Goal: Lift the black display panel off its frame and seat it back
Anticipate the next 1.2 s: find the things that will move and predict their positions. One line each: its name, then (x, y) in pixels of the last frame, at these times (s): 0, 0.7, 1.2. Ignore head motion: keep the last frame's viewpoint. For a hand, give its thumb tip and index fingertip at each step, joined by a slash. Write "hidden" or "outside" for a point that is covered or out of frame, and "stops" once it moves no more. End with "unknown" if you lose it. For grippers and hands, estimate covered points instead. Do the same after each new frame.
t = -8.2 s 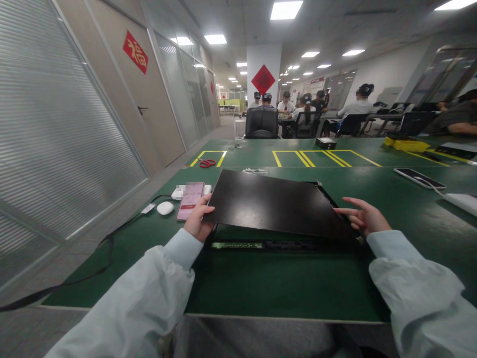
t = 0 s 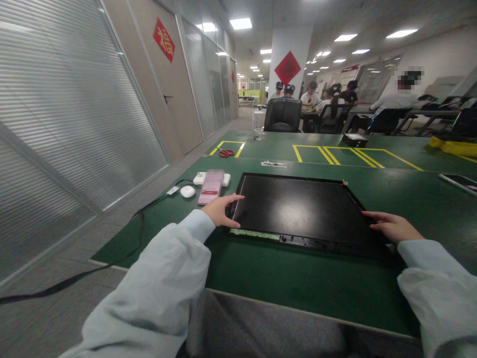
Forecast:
left hand: (239, 229)/(244, 199) (240, 228)/(244, 200) (238, 207)/(244, 200)

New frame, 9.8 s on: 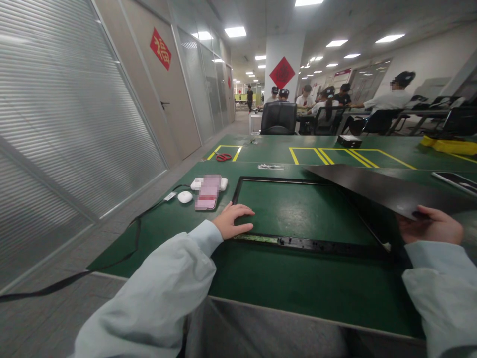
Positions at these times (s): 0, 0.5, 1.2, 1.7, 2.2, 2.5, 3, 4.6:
black display panel: hidden (333, 191) (287, 193) (289, 196) (293, 202) (294, 203) stops
left hand: (253, 228)/(254, 216) (238, 196)/(239, 192) (225, 195)/(226, 178) (231, 199)/(233, 182) (237, 208)/(232, 197) (239, 208)/(236, 197) (242, 208)/(242, 196) (243, 210)/(242, 193)

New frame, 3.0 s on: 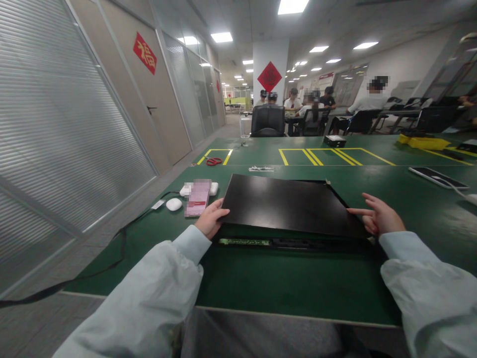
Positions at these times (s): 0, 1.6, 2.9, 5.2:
left hand: (232, 212)/(232, 200) (233, 215)/(232, 198) (232, 207)/(230, 199) (230, 219)/(230, 212)
right hand: (361, 201)/(358, 194) (349, 210)/(351, 199) (349, 212)/(348, 206) (349, 211)/(351, 213)

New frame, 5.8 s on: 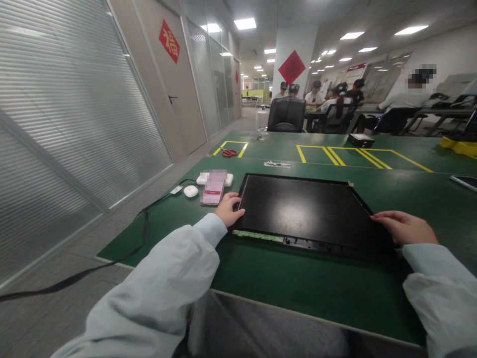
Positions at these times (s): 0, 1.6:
left hand: (243, 211)/(242, 204) (242, 201)/(239, 184)

